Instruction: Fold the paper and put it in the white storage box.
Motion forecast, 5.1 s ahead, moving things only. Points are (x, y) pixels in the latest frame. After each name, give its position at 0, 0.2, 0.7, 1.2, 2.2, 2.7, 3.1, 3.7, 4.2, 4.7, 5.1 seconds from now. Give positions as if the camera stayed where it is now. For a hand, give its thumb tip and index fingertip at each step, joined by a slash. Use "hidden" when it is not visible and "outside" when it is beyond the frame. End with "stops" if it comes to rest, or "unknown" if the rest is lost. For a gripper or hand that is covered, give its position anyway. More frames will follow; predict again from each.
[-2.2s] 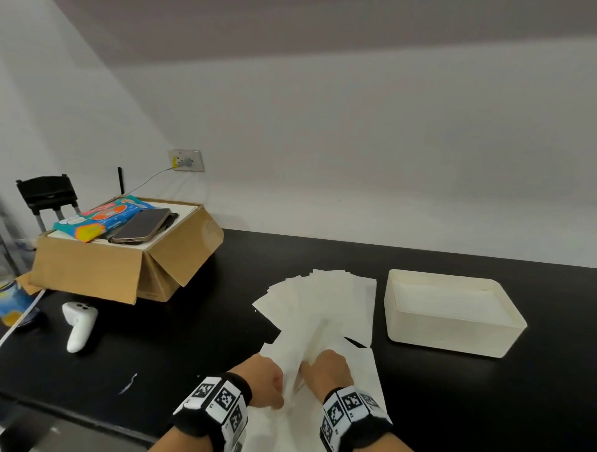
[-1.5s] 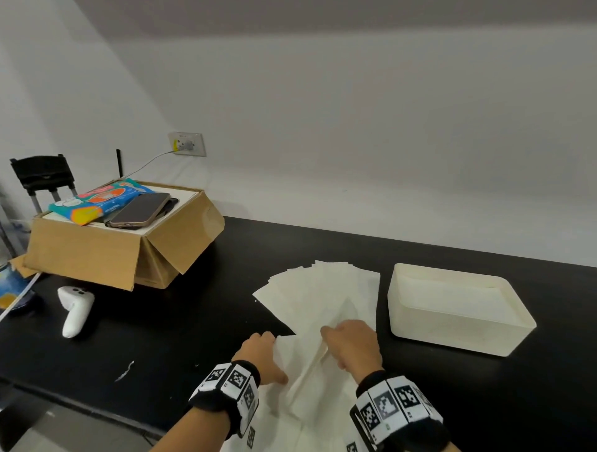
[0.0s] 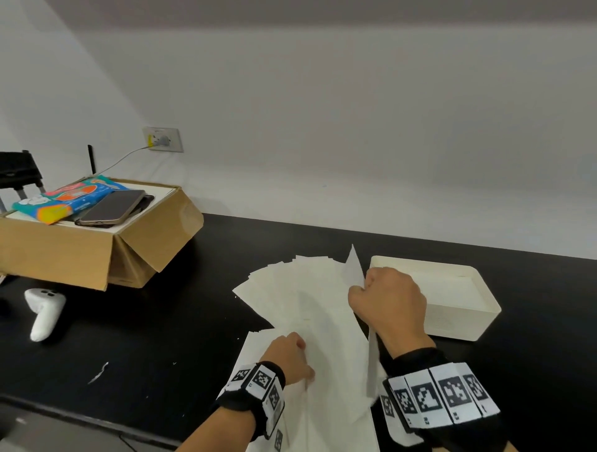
white paper sheets: (357, 331) (345, 339) (334, 363) (355, 360) (436, 373) (474, 410) (468, 407) (468, 409) (468, 395) (448, 322) (431, 280)
left hand: (312, 370)/(301, 343) (312, 362)/(301, 342) (323, 364)/(311, 362) (314, 341)/(310, 359) (401, 380)/(392, 354) (431, 396)/(423, 376) (430, 395)/(413, 360) (439, 388)/(416, 354) (430, 384)/(419, 364) (409, 317)/(394, 309) (393, 275)/(378, 255)
right hand: (363, 286)/(373, 299) (339, 297)/(343, 302) (343, 344)/(371, 327) (360, 336)/(358, 337) (480, 389)/(484, 381) (517, 435)/(516, 419) (508, 431)/(510, 413) (506, 438)/(506, 409) (508, 426)/(513, 405) (492, 344)/(494, 330) (478, 286)/(477, 271)

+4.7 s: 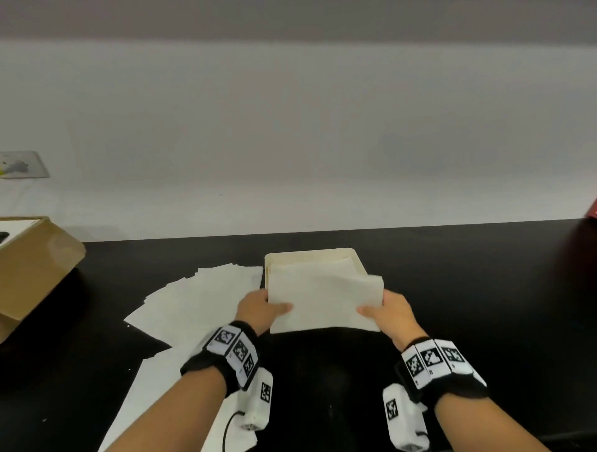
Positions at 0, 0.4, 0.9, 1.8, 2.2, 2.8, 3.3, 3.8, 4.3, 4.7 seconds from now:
white paper sheets: (325, 300) (313, 267) (313, 276) stops
white paper sheets: hidden hidden hidden (169, 423) (194, 419) (267, 410) (284, 409) (294, 384) (265, 407) (291, 375)
white paper sheets: hidden hidden hidden (169, 437) (186, 437) (271, 426) (304, 434) stops
left hand: (291, 304)/(282, 300) (281, 268)/(267, 253) (276, 273)/(276, 250) (157, 416)/(107, 413) (189, 416)/(156, 410) (253, 404)/(230, 391) (262, 399)/(241, 378) (261, 387)/(242, 389) (259, 403)/(250, 385) (264, 368)/(281, 363)
right hand: (358, 310)/(362, 298) (350, 263)/(350, 251) (346, 268)/(345, 263) (221, 419)/(238, 389) (224, 428)/(239, 406) (308, 391)/(302, 391) (333, 401)/(333, 397) (314, 386)/(316, 369) (270, 417)/(283, 391) (315, 372)/(313, 355)

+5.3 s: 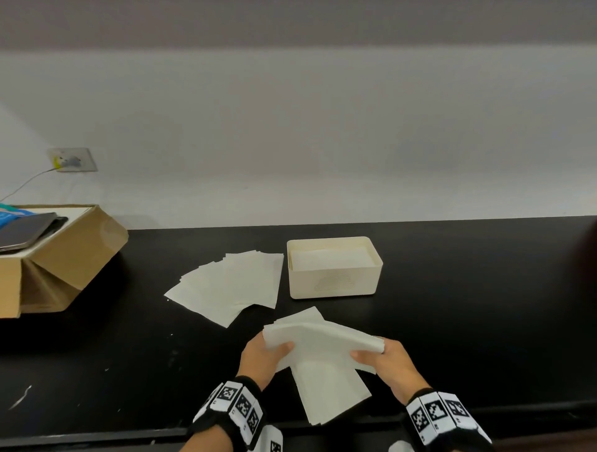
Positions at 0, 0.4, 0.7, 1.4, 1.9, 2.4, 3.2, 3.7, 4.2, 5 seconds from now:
white paper sheets: (323, 343) (324, 349) (327, 311) (334, 257) stops
white paper sheets: (328, 380) (328, 380) (328, 380) (328, 380) (328, 380) (308, 360) (331, 333) (325, 335) (318, 350) (339, 354)
left hand: (292, 343)/(287, 331) (299, 352)/(287, 330) (297, 315)/(286, 299) (298, 255)/(299, 252) (295, 268)/(288, 259) (292, 368)/(274, 359) (296, 317)/(317, 336) (303, 315)/(303, 292) (311, 325)/(305, 321) (308, 364)/(300, 347)
right hand: (350, 356)/(350, 344) (348, 369)/(346, 343) (358, 318)/(358, 304) (366, 257)/(364, 242) (341, 275)/(350, 258) (318, 376)/(332, 360) (349, 346)/(337, 345) (380, 346)/(370, 338) (338, 334)/(327, 336) (367, 361)/(370, 349)

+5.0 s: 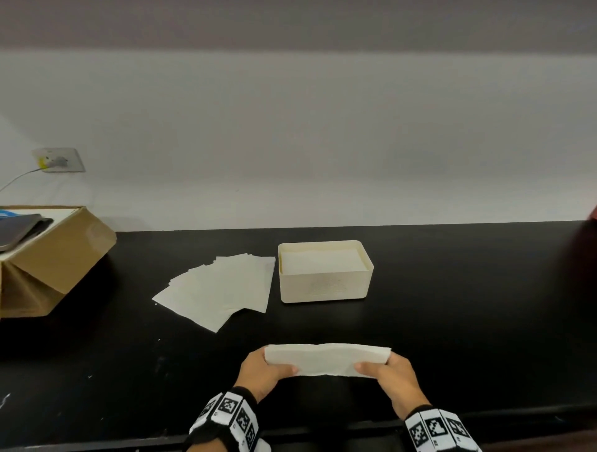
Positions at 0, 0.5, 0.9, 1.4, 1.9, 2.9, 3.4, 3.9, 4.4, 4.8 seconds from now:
white paper sheets: (327, 360) (324, 354) (327, 342) (324, 257) stops
bunch of white paper sheets: (243, 283) (243, 283) (243, 283) (243, 283) (243, 283) (243, 283) (243, 283) (247, 283) (250, 281) (241, 269)
left hand: (297, 370)/(290, 352) (300, 366)/(292, 346) (304, 361)/(293, 342) (297, 257)/(280, 247) (293, 260)/(288, 260) (237, 294)/(209, 293) (233, 295)/(206, 292) (231, 297)/(216, 295) (246, 288)/(229, 292) (230, 281)/(228, 275)
right hand: (356, 366)/(360, 354) (351, 372)/(355, 355) (350, 364)/(353, 347) (357, 263)/(358, 248) (358, 260)/(351, 256) (246, 321)/(254, 304) (246, 300)/(264, 295) (252, 290)/(260, 294) (254, 295)/(254, 297) (232, 289)/(245, 290)

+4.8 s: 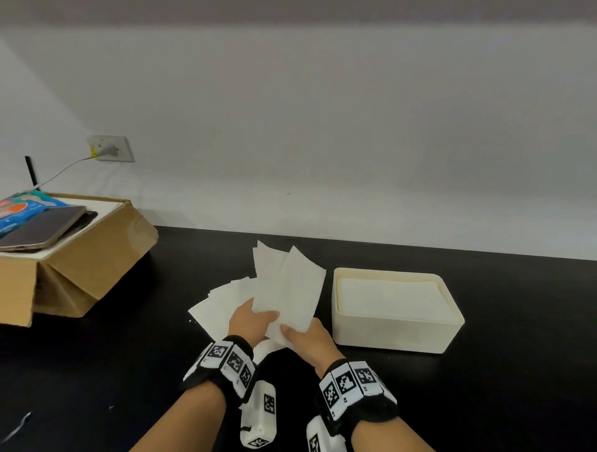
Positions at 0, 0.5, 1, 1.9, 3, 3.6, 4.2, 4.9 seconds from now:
bunch of white paper sheets: (287, 292) (321, 298) (359, 377) (396, 443) (390, 442) (370, 436) (378, 447) outside
left hand: (275, 311)/(273, 302) (308, 326)/(306, 306) (377, 419)/(369, 379) outside outside/(344, 449) outside/(350, 440) outside/(369, 411) (356, 401)/(346, 409)
right hand: (277, 323)/(290, 321) (305, 349)/(304, 365) (407, 382)/(391, 369) (541, 425)/(523, 431) (488, 423)/(476, 423) outside (442, 430)/(386, 430) outside

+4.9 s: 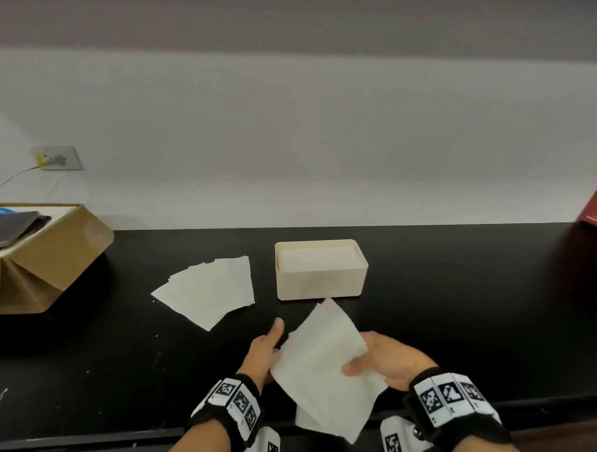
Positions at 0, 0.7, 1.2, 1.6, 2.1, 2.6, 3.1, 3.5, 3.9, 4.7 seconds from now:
bunch of white paper sheets: (328, 371) (343, 365) (338, 384) (331, 389) (331, 369) (332, 369) (323, 371) (318, 369) (316, 372) (379, 356)
left hand: (289, 321)/(286, 337) (296, 369)/(290, 354) (287, 358)/(288, 352) (299, 336)/(289, 335) (292, 359)/(293, 351) (283, 358)/(291, 355) (285, 345)/(290, 349) (293, 323)/(300, 347) (293, 347)/(301, 350) (267, 343)/(257, 330)
right hand: (340, 372)/(324, 353) (376, 361)/(368, 357) (368, 371)/(363, 371) (350, 368)/(347, 369) (359, 347)/(353, 345) (381, 339)/(370, 341) (339, 344)/(340, 346) (321, 353)/(317, 324) (314, 351)/(303, 323) (383, 336)/(388, 333)

